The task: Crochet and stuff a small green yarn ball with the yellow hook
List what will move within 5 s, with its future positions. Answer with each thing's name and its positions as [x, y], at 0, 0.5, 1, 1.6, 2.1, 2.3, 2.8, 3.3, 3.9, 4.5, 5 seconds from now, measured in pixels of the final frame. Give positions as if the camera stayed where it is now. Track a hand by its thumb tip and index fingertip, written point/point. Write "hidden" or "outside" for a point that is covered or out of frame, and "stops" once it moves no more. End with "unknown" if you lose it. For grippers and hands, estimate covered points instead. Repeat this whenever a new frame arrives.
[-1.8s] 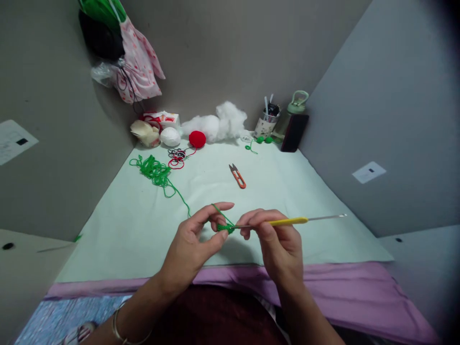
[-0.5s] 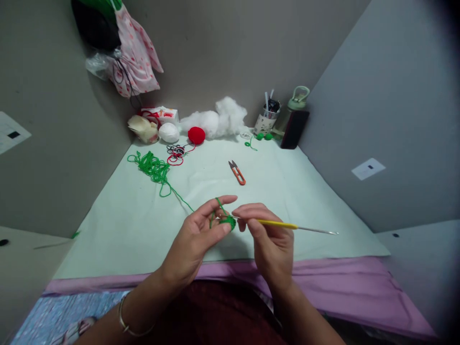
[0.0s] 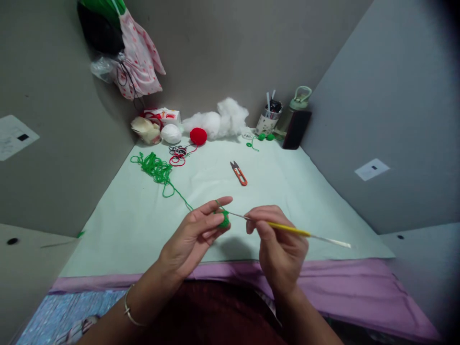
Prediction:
yellow crochet hook: [286, 228] [274, 213] [279, 238] [278, 227] [274, 227] [278, 219] [287, 222] [261, 272] [261, 258] [279, 212] [255, 271]
small green crochet piece: [224, 220] [228, 224] [222, 223] [231, 224] [232, 226] [235, 225] [226, 225] [232, 225] [229, 225] [232, 226] [228, 226]
left hand: [232, 216]/[234, 202] [230, 222]/[232, 205] [228, 225]/[230, 206] [239, 225]/[235, 202] [238, 224]/[237, 204] [235, 222]/[238, 206] [227, 226]/[233, 206] [235, 221]/[235, 201] [234, 218]/[236, 201] [235, 224]/[236, 206] [236, 227]/[231, 201]
right hand: [254, 220]/[246, 217] [253, 212]/[243, 215] [245, 232]/[233, 229] [245, 222]/[236, 220] [249, 220]/[242, 221] [253, 216]/[246, 215] [259, 221]/[246, 221] [241, 234]/[230, 229] [242, 231]/[236, 220] [260, 213]/[247, 216] [239, 238]/[226, 232]

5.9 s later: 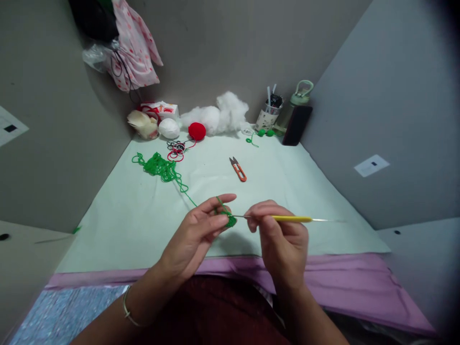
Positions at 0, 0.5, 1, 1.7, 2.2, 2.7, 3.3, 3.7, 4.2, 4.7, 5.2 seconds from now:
yellow crochet hook: [289, 218] [283, 206] [282, 245] [289, 233] [279, 209] [278, 211] [281, 211] [285, 211] [280, 255] [251, 264] [278, 216]
right hand: [258, 217]/[249, 216] [263, 208]/[251, 214] [249, 227]/[237, 222] [252, 223]/[244, 218] [260, 209]/[248, 214] [259, 210]/[247, 215] [259, 211]/[248, 214] [262, 212]/[250, 217] [249, 229]/[238, 224] [237, 229]/[227, 222] [252, 212]/[244, 213]

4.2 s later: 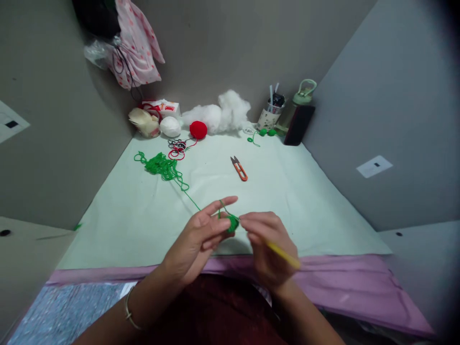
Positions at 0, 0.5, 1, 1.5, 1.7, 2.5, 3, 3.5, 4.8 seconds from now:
yellow crochet hook: [282, 254] [253, 263] [280, 215] [283, 213] [276, 205] [280, 207] [289, 233] [283, 209] [277, 216]
right hand: [251, 228]/[240, 223] [238, 228]/[229, 221] [254, 211]/[246, 212] [263, 212]/[250, 215] [265, 205]/[254, 214] [265, 207]/[252, 213] [253, 224]/[241, 223] [257, 209]/[244, 213] [252, 210]/[244, 210]

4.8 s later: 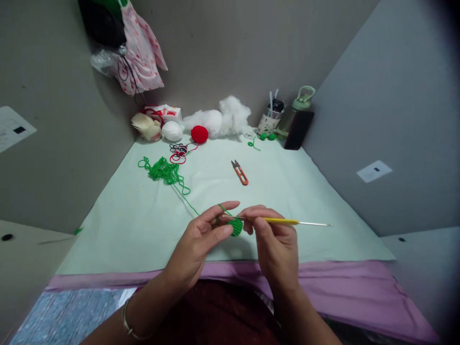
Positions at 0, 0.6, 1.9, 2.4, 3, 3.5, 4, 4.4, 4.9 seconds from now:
yellow crochet hook: [280, 221] [283, 213] [249, 275] [273, 233] [279, 219] [278, 248] [283, 223] [265, 260] [275, 214]
small green crochet piece: [236, 227] [230, 224] [227, 225] [230, 224] [234, 226] [223, 224] [230, 228] [230, 230] [233, 227]
left hand: [235, 224]/[236, 203] [234, 227]/[233, 203] [233, 224]/[227, 197] [236, 224]/[231, 200] [235, 225]/[235, 205] [227, 228]/[233, 209] [230, 223]/[229, 200] [231, 219]/[234, 203] [233, 225]/[234, 207]
right hand: [254, 216]/[246, 216] [261, 212]/[252, 217] [235, 240]/[223, 233] [241, 225]/[232, 220] [253, 216]/[244, 216] [247, 234]/[234, 229] [257, 219]/[246, 222] [244, 230]/[234, 223] [257, 212]/[245, 215]

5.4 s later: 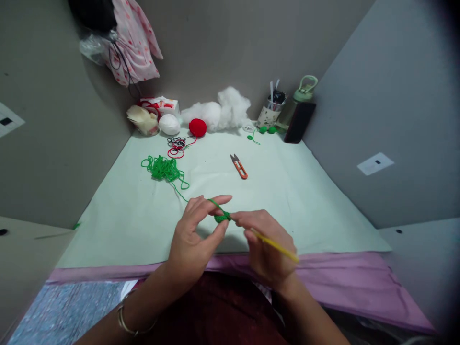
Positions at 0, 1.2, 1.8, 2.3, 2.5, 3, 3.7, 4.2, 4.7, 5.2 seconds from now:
yellow crochet hook: [276, 245] [276, 215] [278, 203] [286, 241] [263, 264] [273, 242] [277, 206] [285, 228] [293, 228] [254, 257]
small green crochet piece: [222, 218] [235, 224] [229, 221] [226, 217] [231, 219] [233, 222] [233, 223] [224, 219] [225, 217] [228, 216]
left hand: [229, 221]/[231, 203] [238, 222]/[239, 200] [232, 223]/[235, 201] [230, 220]/[231, 199] [233, 216]/[233, 194] [237, 216]/[232, 192] [236, 220]/[236, 200] [226, 223]/[234, 204] [230, 215]/[232, 196] [234, 215]/[234, 196]
right hand: [244, 231]/[230, 222] [254, 210]/[243, 212] [264, 202]/[251, 210] [248, 229]/[234, 222] [242, 229]/[229, 221] [241, 223]/[231, 216] [259, 206]/[247, 210] [254, 222]/[239, 221] [261, 220]/[249, 218] [240, 227]/[230, 218]

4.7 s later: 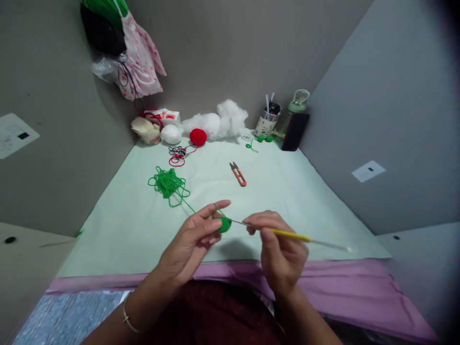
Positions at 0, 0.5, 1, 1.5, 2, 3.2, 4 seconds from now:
yellow crochet hook: [289, 235] [253, 263] [275, 221] [273, 224] [287, 253] [280, 209] [278, 233]
small green crochet piece: [225, 224] [228, 223] [234, 230] [236, 231] [231, 228] [237, 239] [237, 235]
left hand: [230, 222]/[232, 204] [233, 222]/[234, 204] [238, 230]/[236, 206] [241, 231]/[239, 206] [237, 232]/[238, 210] [238, 246]/[248, 221] [245, 243]/[240, 211]
right hand: [259, 227]/[248, 225] [239, 234]/[229, 225] [252, 219]/[243, 220] [249, 221]/[241, 221] [252, 233]/[242, 226] [265, 211]/[260, 226] [251, 226]/[241, 228]

